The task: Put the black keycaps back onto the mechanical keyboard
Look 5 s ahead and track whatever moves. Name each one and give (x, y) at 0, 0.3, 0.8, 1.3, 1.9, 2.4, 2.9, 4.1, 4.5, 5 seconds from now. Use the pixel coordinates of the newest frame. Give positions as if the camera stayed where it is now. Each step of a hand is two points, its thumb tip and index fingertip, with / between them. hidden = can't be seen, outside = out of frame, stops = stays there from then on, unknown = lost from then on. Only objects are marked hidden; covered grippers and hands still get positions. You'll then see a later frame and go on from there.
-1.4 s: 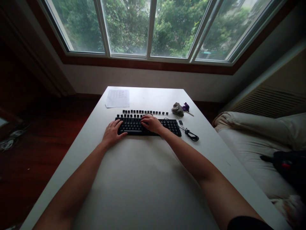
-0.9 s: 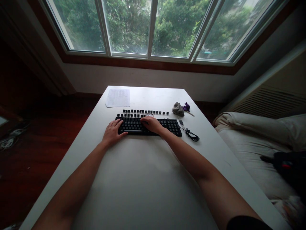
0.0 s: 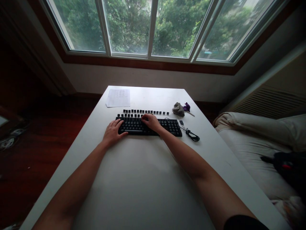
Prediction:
right hand: (142, 120)/(142, 120) (143, 121)/(142, 120) (143, 121)/(142, 122) (142, 125)/(141, 123) (139, 134)/(139, 123) (147, 137)/(145, 127) (150, 138)/(148, 130) stops

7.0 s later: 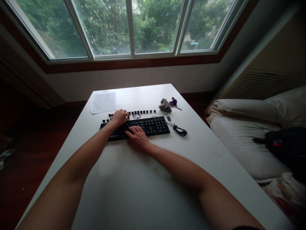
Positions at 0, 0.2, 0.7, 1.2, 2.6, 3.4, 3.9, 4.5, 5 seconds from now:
black keycap: (128, 118) (129, 117) (126, 118) (124, 122) hidden hidden hidden hidden hidden
left hand: (128, 119)/(129, 117) (129, 118)/(131, 117) (127, 119)/(129, 118) (121, 125)/(124, 124) (126, 139)/(126, 125) (122, 121)/(124, 120) (125, 119)/(126, 118) (122, 117)/(123, 117) (120, 124)/(121, 124)
right hand: (128, 140)/(126, 132) (128, 140)/(126, 132) (128, 140)/(126, 133) (128, 141)/(126, 133) (129, 136)/(128, 128) (130, 136)/(130, 129) stops

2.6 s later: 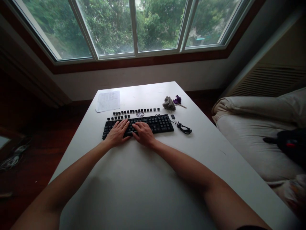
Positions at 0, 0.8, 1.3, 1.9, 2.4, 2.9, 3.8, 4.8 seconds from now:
left hand: (130, 136)/(130, 122) (126, 118)/(128, 118) (129, 116)/(130, 115) (126, 115)/(127, 114) (124, 122)/(125, 121) (124, 123)/(125, 122) (129, 136)/(127, 121) (126, 117)/(127, 115)

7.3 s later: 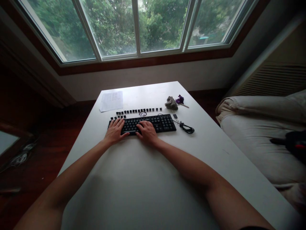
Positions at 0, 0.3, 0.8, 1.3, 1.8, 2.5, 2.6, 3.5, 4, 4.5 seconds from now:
black keycap: (125, 117) (125, 117) (125, 117) (123, 115) (120, 120) (120, 121) (120, 121) hidden hidden hidden
left hand: (129, 133)/(127, 121) (124, 120)/(125, 117) (126, 117)/(127, 115) (124, 115)/(124, 115) (121, 122)/(123, 122) (122, 122)/(122, 122) (122, 122)/(122, 121) (122, 123)/(123, 118) (122, 117)/(123, 116) (123, 117)/(124, 117)

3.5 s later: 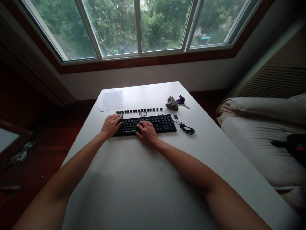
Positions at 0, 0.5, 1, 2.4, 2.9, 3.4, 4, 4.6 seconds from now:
left hand: (122, 123)/(123, 117) (123, 117)/(123, 115) (123, 116)/(124, 116) (120, 121)/(121, 121) (120, 122)/(121, 122) (120, 122)/(120, 122) (120, 122)/(121, 122) (122, 129)/(122, 119)

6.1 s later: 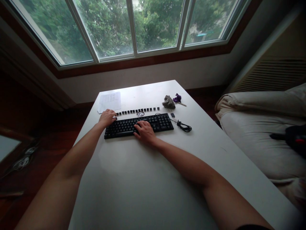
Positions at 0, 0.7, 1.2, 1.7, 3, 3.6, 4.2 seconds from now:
left hand: (115, 119)/(117, 117) (113, 118)/(114, 117) (111, 124)/(112, 123) (112, 124)/(113, 124) (114, 131)/(113, 123) (109, 122)/(111, 120) (113, 120)/(113, 118)

